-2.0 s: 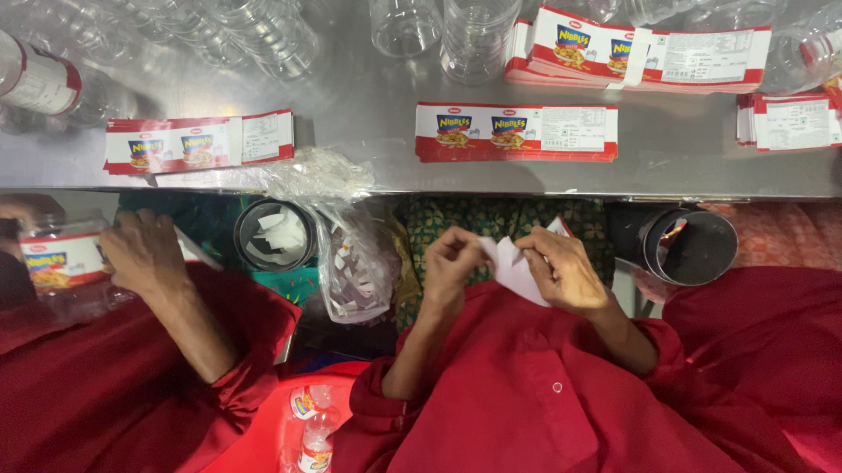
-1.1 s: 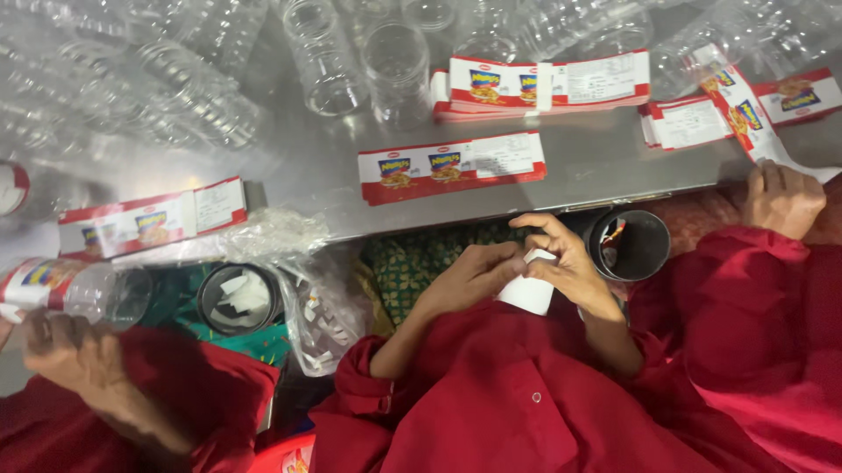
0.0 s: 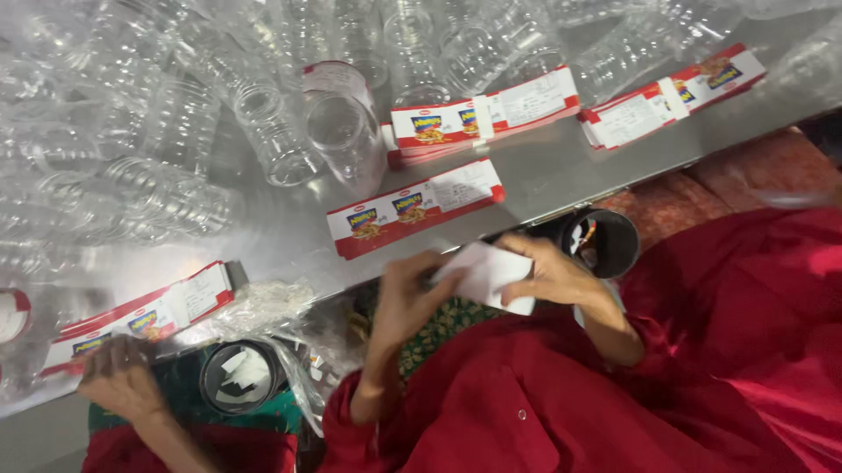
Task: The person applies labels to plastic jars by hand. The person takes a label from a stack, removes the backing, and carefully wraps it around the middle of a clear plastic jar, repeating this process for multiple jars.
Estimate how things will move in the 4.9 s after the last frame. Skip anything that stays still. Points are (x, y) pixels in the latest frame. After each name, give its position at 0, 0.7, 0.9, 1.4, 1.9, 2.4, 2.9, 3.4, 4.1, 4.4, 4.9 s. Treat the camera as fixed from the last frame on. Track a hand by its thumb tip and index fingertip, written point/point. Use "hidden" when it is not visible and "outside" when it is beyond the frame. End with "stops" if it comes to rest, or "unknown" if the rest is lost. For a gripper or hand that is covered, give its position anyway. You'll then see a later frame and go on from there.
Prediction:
red and white Nibbles label: (489, 276) (466, 285) (468, 295) (457, 314) (466, 321) (501, 294) (508, 256) (583, 257) (469, 334) stops
clear plastic jar: (347, 142) (347, 142) (347, 142) (347, 142) (347, 142) (347, 142) (347, 142) (319, 224) (450, 329) (451, 333) (456, 332)
left hand: (458, 275)/(456, 266) (460, 288)/(444, 264) (455, 296)/(447, 278) (454, 311)/(446, 301) (449, 304)/(452, 305) (340, 351)/(327, 342) (464, 278)/(462, 264) (324, 243)/(290, 261) (408, 320)/(421, 279) (449, 336)/(426, 280) (448, 333)/(426, 283)
right hand: (501, 289)/(495, 258) (491, 293)/(489, 251) (495, 287)/(491, 277) (476, 305)/(467, 298) (472, 307)/(469, 303) (495, 246)/(504, 266) (504, 247)/(504, 216) (595, 217)/(596, 209) (478, 332)/(464, 317) (472, 332)/(458, 317) (482, 321)/(480, 302)

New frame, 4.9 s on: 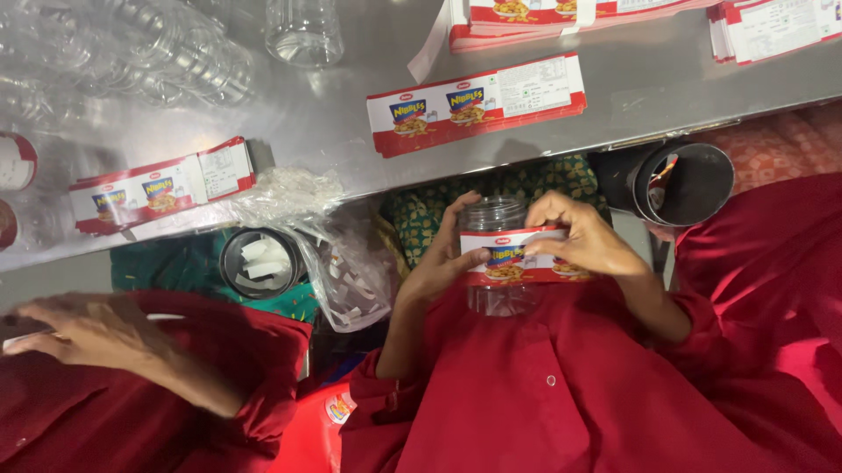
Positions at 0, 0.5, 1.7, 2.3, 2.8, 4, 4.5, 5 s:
red and white Nibbles label: (513, 258) (512, 208) (431, 235) hidden hidden hidden hidden hidden
clear plastic jar: (499, 256) (527, 220) (401, 257) hidden hidden hidden hidden hidden
red and white Nibbles label: (432, 47) (432, 47) (432, 47) (429, 191) (512, 213) (490, 249) (508, 221) (499, 225)
left hand: (491, 256)/(476, 197) (466, 234)/(462, 232) (416, 266)/(416, 265) (384, 291)/(336, 265) (502, 211)/(497, 193) (467, 227)/(466, 229) (331, 265)/(322, 264) (435, 256)/(406, 224)
right hand: (529, 251)/(532, 230) (548, 198)/(539, 180) (456, 116)/(450, 90) (455, 182)/(453, 175) (526, 204)/(517, 192) (487, 224)/(480, 219) (528, 199)/(517, 194) (583, 203)/(579, 153)

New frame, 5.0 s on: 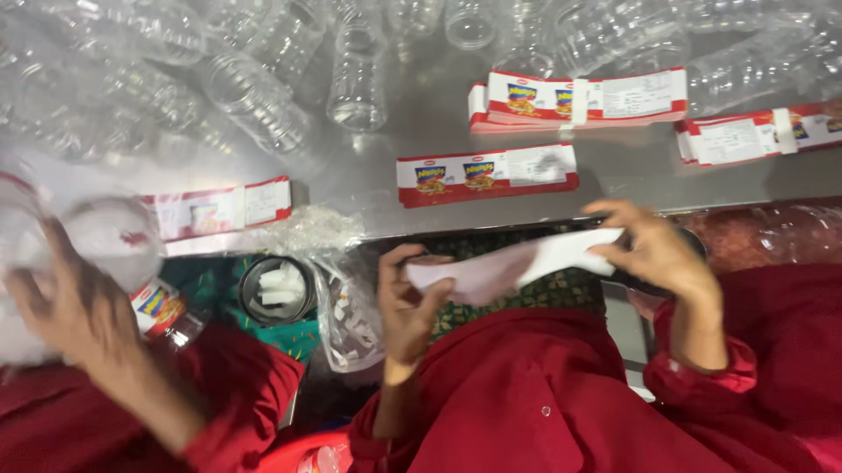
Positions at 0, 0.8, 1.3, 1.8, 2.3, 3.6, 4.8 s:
red and white Nibbles label: (513, 265) (518, 256) (536, 239) (517, 240) (511, 262) (565, 211) (540, 292)
clear plastic jar: (358, 85) (358, 85) (358, 85) (358, 85) (358, 85) (358, 85) (511, 288)
left hand: (453, 289)/(429, 257) (509, 257)/(506, 240) (500, 262)/(497, 255) (484, 271)/(480, 267) (343, 307)/(334, 305) (434, 129)/(420, 84) (493, 266)/(484, 238)
right hand: (587, 256)/(585, 211) (535, 256)/(536, 245) (525, 261)/(511, 253) (499, 267)/(495, 263) (538, 239)/(534, 250) (574, 220)/(571, 191) (547, 298)/(538, 283)

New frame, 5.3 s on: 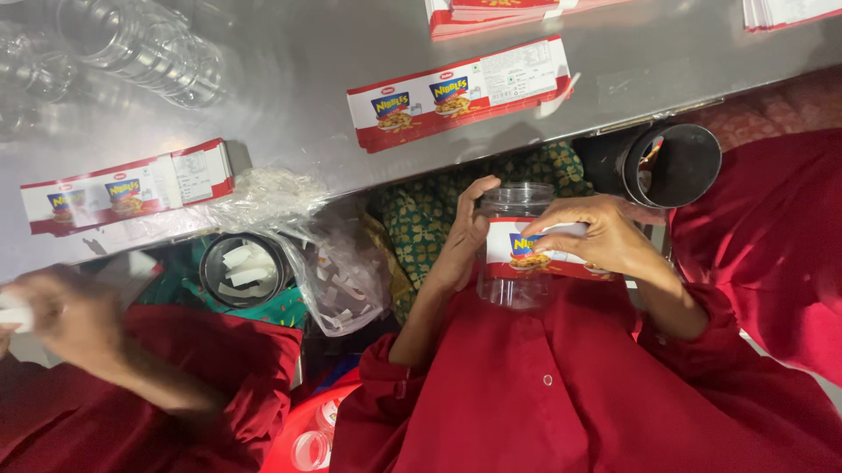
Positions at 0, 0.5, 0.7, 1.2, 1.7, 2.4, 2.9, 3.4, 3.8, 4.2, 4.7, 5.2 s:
red and white Nibbles label: (537, 250) (542, 244) (528, 242) (553, 236) (490, 152) (389, 279) hidden hidden hidden hidden hidden hidden
clear plastic jar: (516, 246) (524, 243) (523, 243) (560, 244) (489, 136) (371, 290) hidden hidden hidden hidden hidden hidden
small white paper strip: (558, 100) (558, 100) (558, 100) (558, 100) (558, 100) (558, 100) (558, 100) (558, 100) (558, 100) (558, 100) (572, 46) (646, 149)
left hand: (482, 223)/(491, 182) (515, 242)/(498, 184) (509, 241)/(491, 182) (516, 251)/(495, 237) (457, 197)/(467, 194) (307, 276)/(309, 274) (84, 259)/(94, 265) (530, 117)/(522, 45) (516, 102)/(512, 68) (519, 101)/(515, 92) (535, 71)/(536, 57) (496, 66)/(493, 63)
right hand: (538, 247)/(528, 230) (554, 236)/(557, 211) (558, 223)/(567, 203) (570, 187)/(566, 177) (524, 210)/(529, 208) (502, 120)/(512, 90) (510, 118)/(502, 47) (575, 165)/(573, 151) (560, 104)/(578, 62) (543, 80)/(547, 29) (582, 63)/(582, 52) (684, 150)/(681, 120)

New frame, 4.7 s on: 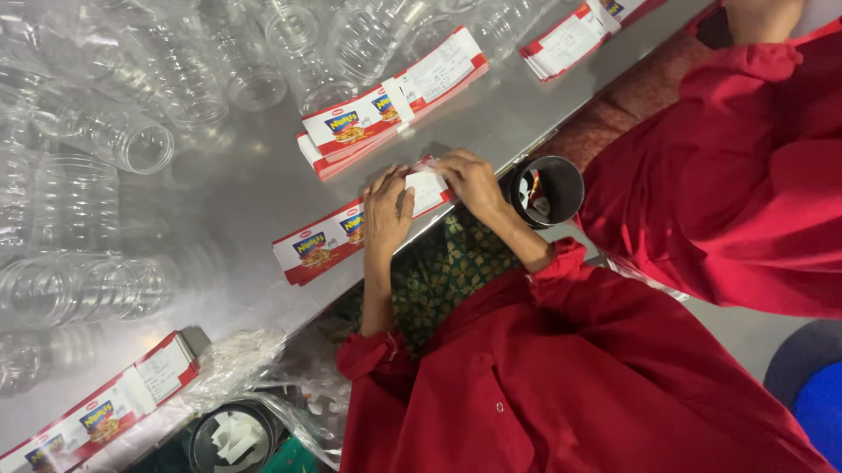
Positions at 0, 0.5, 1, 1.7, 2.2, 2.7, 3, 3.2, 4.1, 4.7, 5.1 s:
red and white Nibbles label: hidden (379, 191) (438, 291) (435, 329) (398, 351) (399, 326) (422, 316) (462, 263) (429, 321) (448, 295) (411, 298)
small white paper strip: (424, 168) (522, 197) stops
left hand: (411, 188)/(407, 177) (374, 204)/(372, 201) (436, 299)/(407, 286) (417, 316)/(409, 311) (368, 344)/(374, 342) (365, 358)/(325, 345) (363, 381)/(314, 377) (403, 344)/(359, 324) (411, 316)/(400, 305) (293, 405)/(285, 403) (404, 311)/(390, 294)
right hand: (443, 170)/(438, 163) (542, 206)/(527, 187) (461, 272)/(455, 265) (433, 306)/(422, 304) (390, 331)/(384, 333) (404, 306)/(393, 300) (476, 249)/(456, 210) (472, 249)/(464, 205) (422, 302)/(411, 301) (458, 256)/(459, 266) (369, 258)/(380, 271)

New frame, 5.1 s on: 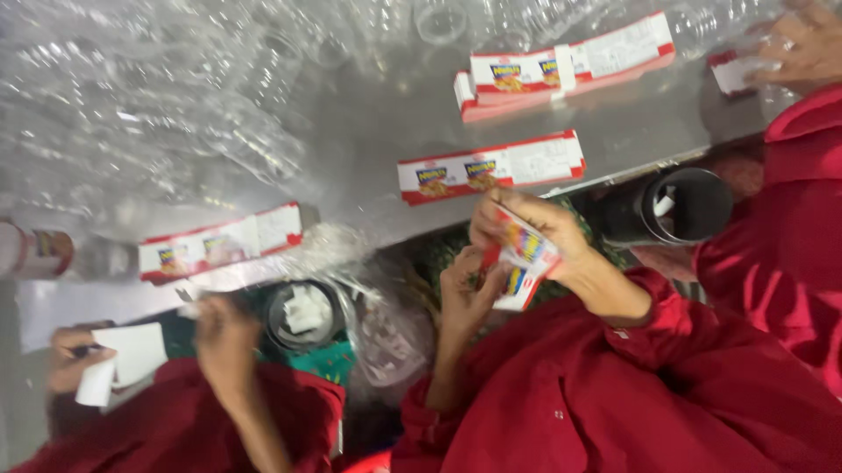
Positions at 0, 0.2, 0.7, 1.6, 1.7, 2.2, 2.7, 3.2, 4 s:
red and white Nibbles label: (521, 256) (495, 237) (617, 142) (602, 205) (588, 233) (508, 288) (504, 287) (505, 288) (481, 199)
clear plastic jar: hidden hidden hidden (438, 267) (474, 300) (489, 283) (492, 286) (507, 287) (475, 194)
left hand: (503, 268)/(495, 248) (486, 231)/(488, 218) outside (424, 232)/(412, 224) (455, 254)/(448, 245) (467, 279)/(459, 234) (487, 291)/(462, 235) (476, 302)/(462, 257) (450, 232)/(456, 232)
right hand: (507, 200)/(509, 217) (530, 202)/(524, 183) (633, 135)/(629, 119) (629, 205)/(634, 195) (610, 225)/(612, 212) (522, 279)/(512, 269) (516, 279)/(506, 269) (524, 256)/(519, 245) (521, 249)/(519, 230)

